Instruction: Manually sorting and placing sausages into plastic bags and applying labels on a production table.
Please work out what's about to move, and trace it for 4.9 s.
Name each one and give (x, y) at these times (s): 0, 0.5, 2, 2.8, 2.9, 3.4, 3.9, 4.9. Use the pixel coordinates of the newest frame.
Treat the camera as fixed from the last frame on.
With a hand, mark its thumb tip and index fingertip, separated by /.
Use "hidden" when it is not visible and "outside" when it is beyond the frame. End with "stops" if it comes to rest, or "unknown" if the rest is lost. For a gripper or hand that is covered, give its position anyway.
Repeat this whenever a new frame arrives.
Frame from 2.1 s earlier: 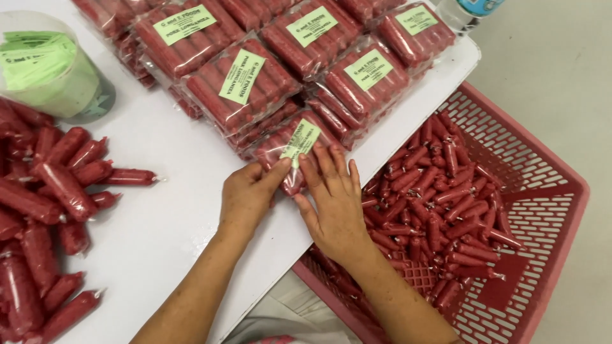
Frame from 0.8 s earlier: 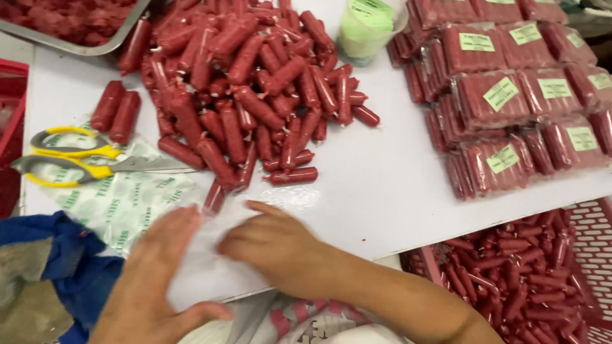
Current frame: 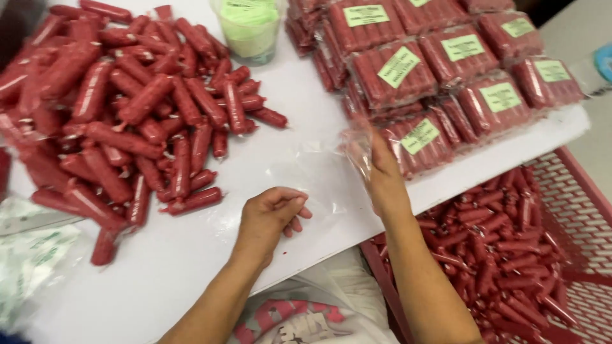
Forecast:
clear plastic bag: (320, 177) (312, 168) (291, 182) (299, 178) (295, 178) (297, 179) stops
small bunch of red sausages: (194, 201) (194, 201) (194, 201) (227, 201) (226, 210) (223, 200) (223, 200) (202, 225)
red sausage: (191, 183) (191, 183) (191, 183) (191, 183) (191, 183) (207, 187) (224, 190) (183, 198)
left hand: (303, 200)/(305, 196) (295, 195)/(285, 217) unknown
right hand: (356, 151)/(358, 117) (308, 242)/(293, 228) (282, 233)/(280, 220) (285, 226)/(274, 221) (283, 230)/(272, 221) (302, 225)/(279, 218) (298, 223)/(280, 220) (305, 227)/(282, 216)

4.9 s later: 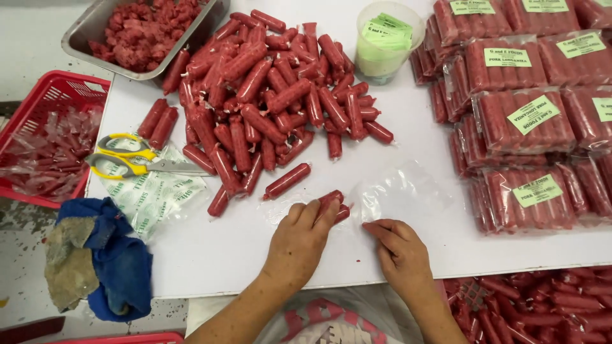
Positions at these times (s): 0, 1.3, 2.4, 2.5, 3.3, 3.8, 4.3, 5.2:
clear plastic bag: (394, 196) (395, 195) (406, 189) (411, 192) (387, 191) (382, 187) (369, 205) (347, 204)
small bunch of red sausages: (332, 207) (333, 200) (386, 262) (383, 249) (361, 239) (373, 208) (380, 202) (358, 195)
left hand: (322, 220)/(335, 198) (325, 218)/(342, 208) (369, 289)/(393, 253) (372, 273)/(388, 236) (355, 261)/(361, 223) (360, 242)/(360, 198) (360, 203)/(378, 174) (290, 209)/(295, 202)
right hand: (385, 244)/(366, 227) (380, 254)/(362, 218) (390, 255)/(388, 214) (402, 259)/(399, 213) (388, 265)/(374, 210) (364, 255)/(357, 205) (335, 277)/(308, 241) (370, 203)/(375, 180)

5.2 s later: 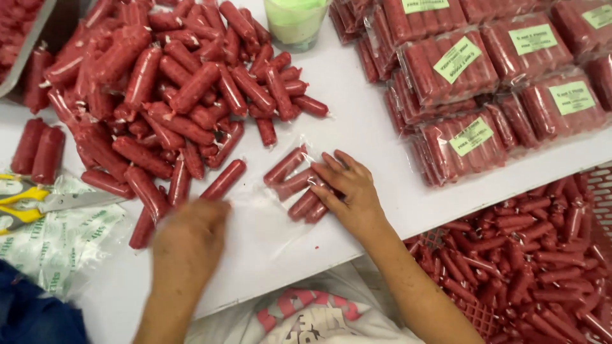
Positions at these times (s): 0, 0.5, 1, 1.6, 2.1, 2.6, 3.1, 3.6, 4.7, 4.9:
clear plastic bag: (292, 196) (293, 192) (297, 195) (298, 188) (296, 189) (280, 204) (276, 205) (281, 204) (298, 176) (302, 175)
small bunch of red sausages: (298, 186) (300, 186) (304, 185) (306, 180) (291, 183) (291, 183) (291, 183) (285, 188) (302, 168) (316, 165)
red sausage: (278, 93) (278, 93) hidden hidden (210, 276) (208, 305) (245, 281) (274, 240) (303, 169) (317, 165)
left hand: (231, 217)/(235, 207) (234, 168)/(234, 138) (272, 120)/(273, 98) (290, 215)/(294, 198) (213, 280)/(210, 256) (207, 319)/(209, 288) (247, 299)/(239, 274) (265, 263)/(259, 241) (276, 192)/(282, 188) (307, 215)/(279, 219)
right hand: (315, 190)/(314, 164) (315, 192)/(319, 160) (321, 188)/(329, 153) (322, 188)/(327, 155) (299, 230)/(296, 200) (260, 258)/(263, 237) (285, 224)/(280, 215) (315, 177)/(295, 155) (313, 144)/(284, 122) (333, 163)/(319, 117)

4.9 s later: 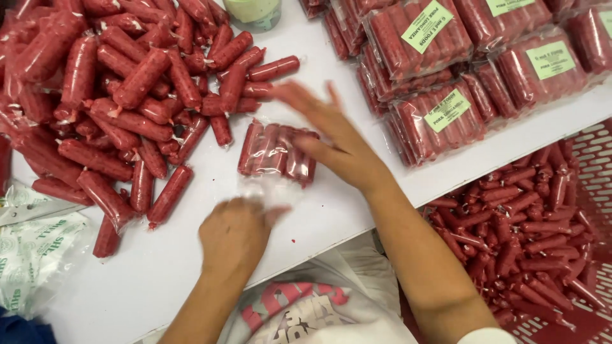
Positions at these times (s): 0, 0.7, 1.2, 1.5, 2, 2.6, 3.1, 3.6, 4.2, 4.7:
clear plastic bag: (274, 164) (280, 170) (277, 171) (270, 175) (278, 183) (285, 186) (291, 184) (297, 172) (261, 195) (253, 192)
small bunch of red sausages: (277, 153) (277, 153) (282, 159) (273, 162) (278, 169) (287, 174) (290, 174) (297, 166) (280, 194) (272, 187)
red sausage: (277, 153) (277, 153) (284, 158) (274, 158) (278, 169) (289, 174) (292, 170) (296, 158) (276, 194) (267, 190)
left hand: (282, 206)/(254, 213) (248, 235)/(244, 179) (242, 209)/(231, 219) (258, 238)/(248, 245) (286, 220)/(276, 189) (306, 227)/(305, 210) (304, 219)/(305, 194) (308, 196)/(311, 184) (255, 241)/(199, 196) (222, 205)/(160, 164)
right hand: (293, 152)/(277, 102) (292, 206)/(276, 183) (280, 207)/(252, 193) (257, 199)/(241, 195) (312, 231)/(304, 225) (329, 242)/(314, 232) (317, 247)/(310, 243) (304, 249)/(301, 237) (280, 202)/(273, 160) (269, 217)/(263, 167)

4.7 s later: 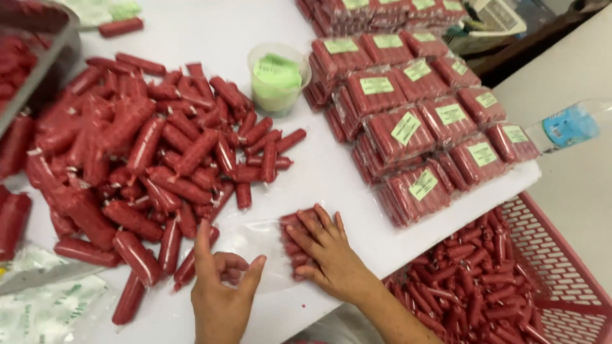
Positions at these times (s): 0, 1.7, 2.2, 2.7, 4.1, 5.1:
clear plastic bag: (279, 248) (290, 247) stops
small bunch of red sausages: (299, 244) (311, 242) stops
red sausage: (295, 247) (311, 242) stops
green paper label: hidden (270, 67) (273, 66) (294, 145) (275, 260) (192, 286)
right hand: (299, 271)/(289, 226) (282, 80)/(277, 68) (280, 81)/(284, 76) (311, 130)/(312, 131) (320, 287)/(309, 214) (259, 295)/(258, 277)

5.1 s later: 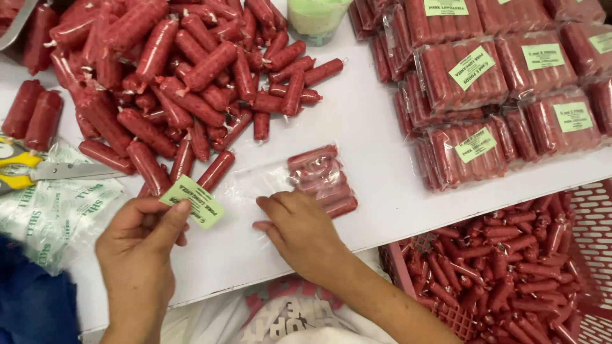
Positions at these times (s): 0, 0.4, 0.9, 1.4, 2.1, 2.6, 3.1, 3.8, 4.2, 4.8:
clear plastic bag: (301, 186) (300, 191) (306, 188) (311, 186) (306, 193) (345, 201) (316, 183) (488, 154) (482, 148) (482, 148)
small bunch of red sausages: (321, 182) (321, 182) (320, 182) (326, 181) (328, 197) (322, 191) (316, 186) (485, 158) (482, 150) (482, 150)
red sausage: (321, 182) (321, 182) (320, 183) (326, 184) (327, 195) hidden hidden hidden hidden hidden
green paper label: (192, 202) (250, 210) (290, 203) (303, 196) (326, 193) hidden hidden (504, 150) (486, 143) (486, 143)
left hand: (186, 205)/(168, 206) (249, 212)/(241, 220) (275, 212)/(278, 210) (296, 197)/(288, 196) (274, 230)/(269, 226) unknown
right hand: (260, 225)/(262, 208) (266, 211)/(268, 211) (336, 190)/(336, 166) (321, 209)/(329, 162) (281, 170)/(274, 162) (377, 196)/(372, 187) (358, 202)/(402, 134) (508, 159)/(554, 126) (476, 179)/(496, 156) (55, 249)/(50, 233)

